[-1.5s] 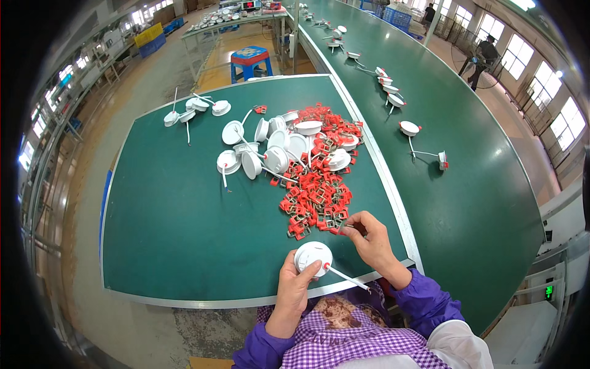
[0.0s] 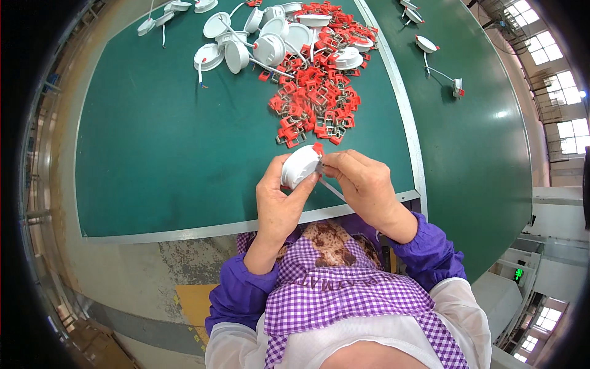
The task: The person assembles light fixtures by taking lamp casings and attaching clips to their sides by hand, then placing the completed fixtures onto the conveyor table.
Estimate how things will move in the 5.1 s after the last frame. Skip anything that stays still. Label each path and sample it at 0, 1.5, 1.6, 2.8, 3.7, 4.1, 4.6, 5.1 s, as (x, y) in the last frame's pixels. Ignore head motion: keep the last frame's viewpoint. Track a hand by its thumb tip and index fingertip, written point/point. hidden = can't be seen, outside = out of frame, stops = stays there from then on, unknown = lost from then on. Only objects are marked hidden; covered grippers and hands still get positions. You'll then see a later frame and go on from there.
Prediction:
white round lamp casing with cord: (301, 166) (312, 182) (313, 180) (464, 83) stops
white round lamp casing with cord: (146, 27) (146, 27) (146, 27) (141, 29) (146, 67) (157, 113) hidden hidden
white round lamp casing with cord: (164, 18) (164, 18) (164, 18) (164, 18) (177, 74) (185, 151) (192, 151) (192, 151)
white round lamp casing with cord: (178, 6) (178, 6) (178, 6) (178, 6) (197, 53) (203, 121) (220, 131) (220, 131)
bunch of white lamp casings: (281, 37) (281, 37) (281, 37) (281, 37) (281, 37) (281, 37) (292, 43) (291, 47)
red spring clip: (319, 151) (339, 165) (339, 161) hidden hidden hidden hidden hidden
left hand: (314, 175)/(304, 158) (329, 187)/(321, 171) (330, 188)/(322, 172) (164, 4)/(147, 13) (179, 55)/(179, 52) (192, 116)/(190, 100) (284, 35)/(289, 3) (303, 11)/(293, 22)
right hand: (329, 173)/(326, 162) (345, 174)/(347, 146) (345, 178)/(346, 146) outside (194, 48)/(195, 47) (296, 4)/outside (360, 53)/(366, 50) (342, 40)/(342, 35)

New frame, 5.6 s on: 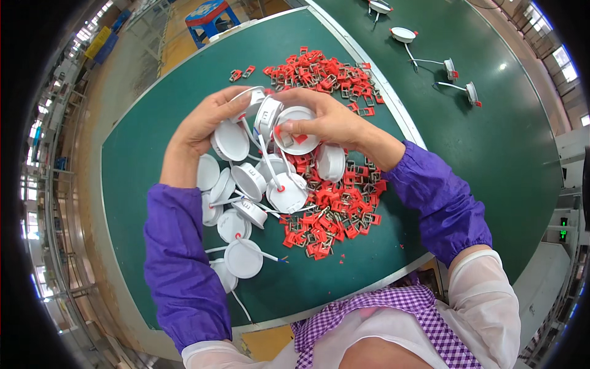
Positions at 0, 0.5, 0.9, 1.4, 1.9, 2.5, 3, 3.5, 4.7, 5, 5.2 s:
white round lamp casing with cord: (230, 140) (219, 149) (129, 247) (311, 274) (326, 267) (335, 267) (348, 270) (346, 262) (359, 276) (365, 280) (369, 282)
bunch of white lamp casings: (272, 138) (271, 168) stops
red spring clip: hidden hidden hidden (355, 217) (359, 218) (370, 231) (375, 235) (362, 246) (369, 260) (374, 262) (367, 265)
left hand: (249, 97)/(257, 92) (236, 167)/(223, 110) (115, 276)/(119, 229) (289, 281)/(302, 257) (303, 277)/(317, 251) (337, 277)/(330, 253) (348, 276)/(340, 258) (353, 268)/(337, 251) (363, 281)/(353, 268) (370, 288)/(363, 269) (366, 291)/(361, 253)
right hand: (284, 130)/(275, 101) (337, 155)/(326, 138) (363, 196)/(359, 187) (358, 214)/(364, 207) (360, 221)/(362, 217) (377, 227)/(368, 222) (385, 232)/(378, 223) (370, 248)/(372, 238) (375, 273)/(371, 250) (379, 277)/(370, 252) (374, 280)/(366, 257)

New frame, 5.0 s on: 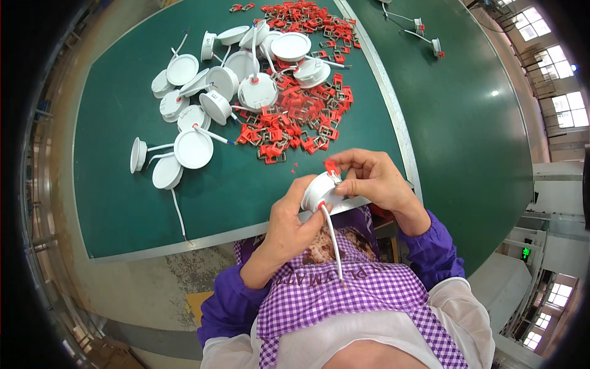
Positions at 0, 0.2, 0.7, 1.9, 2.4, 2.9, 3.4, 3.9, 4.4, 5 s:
white round lamp casing with cord: (320, 191) (327, 192) (293, 181) (320, 183) (320, 174) (310, 172) (308, 170) (319, 172) (375, 147) hidden
red spring clip: (332, 169) (323, 169) hidden hidden hidden (285, 190) (285, 189) (292, 190) (339, 162) hidden
red spring clip: hidden hidden hidden (353, 121) (336, 153) (327, 157) (327, 155) (341, 154) (392, 133) hidden
left hand: (324, 204)/(319, 174) (320, 199)/(318, 159) (282, 179)/(277, 164) (297, 179)/(291, 171) (316, 177)/(307, 164) (314, 174)/(303, 157) (313, 176)/(300, 158) (323, 182)/(313, 166) (368, 163)/(362, 144) (312, 72)/(325, 66)
right hand: (337, 187)/(328, 159) (330, 186)/(324, 161) (348, 94)/(350, 89) (360, 128)/(355, 120) (339, 157)/(342, 148) (333, 169)/(333, 159) (330, 171)/(331, 161) (338, 174)/(341, 145) (378, 153)/(376, 131) (404, 101)/(406, 88)

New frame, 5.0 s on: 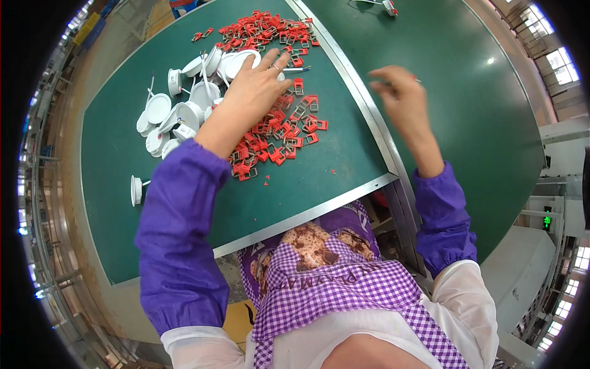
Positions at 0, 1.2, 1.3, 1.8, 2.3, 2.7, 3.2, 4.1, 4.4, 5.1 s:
white round lamp casing with cord: (275, 79) (252, 159) (250, 156) (252, 159) (262, 185) (272, 200) (261, 194) (271, 181) (261, 186) (275, 194)
red spring clip: hidden (291, 118) (279, 129) (273, 146) (283, 165) (293, 186) hidden hidden hidden hidden
red spring clip: hidden hidden hidden hidden hidden hidden (310, 115) (329, 91) (304, 94) (319, 105)
left hand: (273, 82)/(286, 72) (246, 166)/(241, 145) (251, 165)/(242, 147) (264, 163)/(247, 149) (272, 191)/(257, 177) (279, 206)/(265, 190) (266, 196)/(259, 184) (287, 191)/(274, 163) (275, 194)/(263, 168) (287, 200)/(276, 176)
right hand: (374, 89)/(374, 74) (299, 120)/(297, 112) (291, 134)/(289, 125) (282, 157)/(280, 148) (288, 184)/(289, 156) (309, 187)/(303, 168) (315, 120)/(317, 113) (330, 82)/(329, 81) (305, 87)/(305, 82) (331, 109)/(328, 106)

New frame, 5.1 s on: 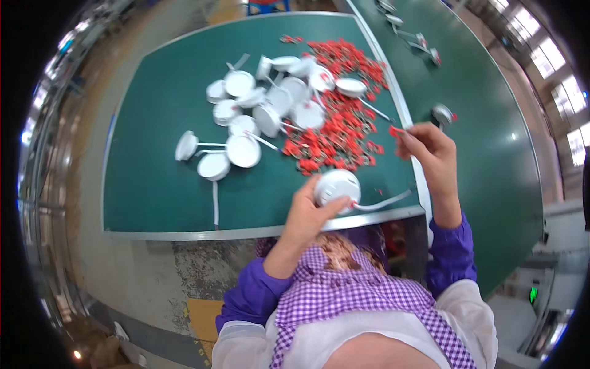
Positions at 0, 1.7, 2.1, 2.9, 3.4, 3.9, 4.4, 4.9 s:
white round lamp casing with cord: (337, 191) (362, 191) (384, 185) (443, 131) stops
white round lamp casing with cord: (350, 88) (350, 88) (350, 88) (361, 96) (359, 139) (329, 179) (350, 187) (357, 185)
red spring clip: (396, 132) (379, 171) (392, 171) hidden hidden hidden hidden hidden
red spring clip: hidden hidden hidden hidden hidden (375, 154) (374, 165) (372, 179)
left hand: (347, 198)/(340, 178) (372, 197)/(367, 180) (373, 207)/(369, 178) (299, 127)/(304, 107) (349, 151)/(348, 120) (329, 181)/(322, 166) (348, 192)/(341, 177) (352, 189)/(347, 172)
right hand: (405, 137)/(402, 135) (386, 187)/(383, 165) (400, 180)/(397, 166) (373, 111)/(374, 108) (382, 143)/(382, 136) (379, 157)/(381, 155) (393, 162)/(396, 161) (376, 183)/(371, 182)

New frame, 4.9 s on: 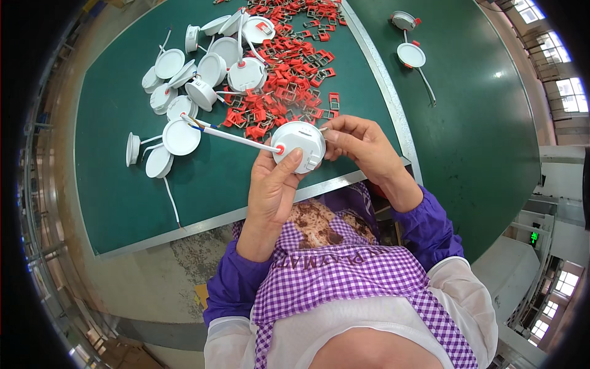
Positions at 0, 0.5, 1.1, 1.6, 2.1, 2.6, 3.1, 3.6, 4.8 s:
white round lamp casing with cord: (298, 147) (286, 146) (289, 158) (301, 172) (288, 161) (287, 147) (284, 147) (289, 148) hidden
red spring clip: (323, 130) (307, 128) (312, 138) (321, 155) (300, 188) hidden hidden hidden hidden
left hand: (297, 150)/(290, 128) (302, 149)/(288, 131) (305, 164)/(298, 149) (313, 182)/(305, 161) (273, 154)/(281, 137) (304, 153)/(294, 137) (303, 152)/(293, 133) (311, 155)/(301, 140) (222, 77)/(201, 59)
right hand: (328, 135)/(323, 134) (322, 144)/(318, 133) (322, 156)/(320, 138) (344, 142)/(334, 125) (346, 107)/(345, 103) (324, 138)/(320, 126) (322, 147)/(315, 135) (323, 147)/(325, 138) (394, 85)/(400, 72)

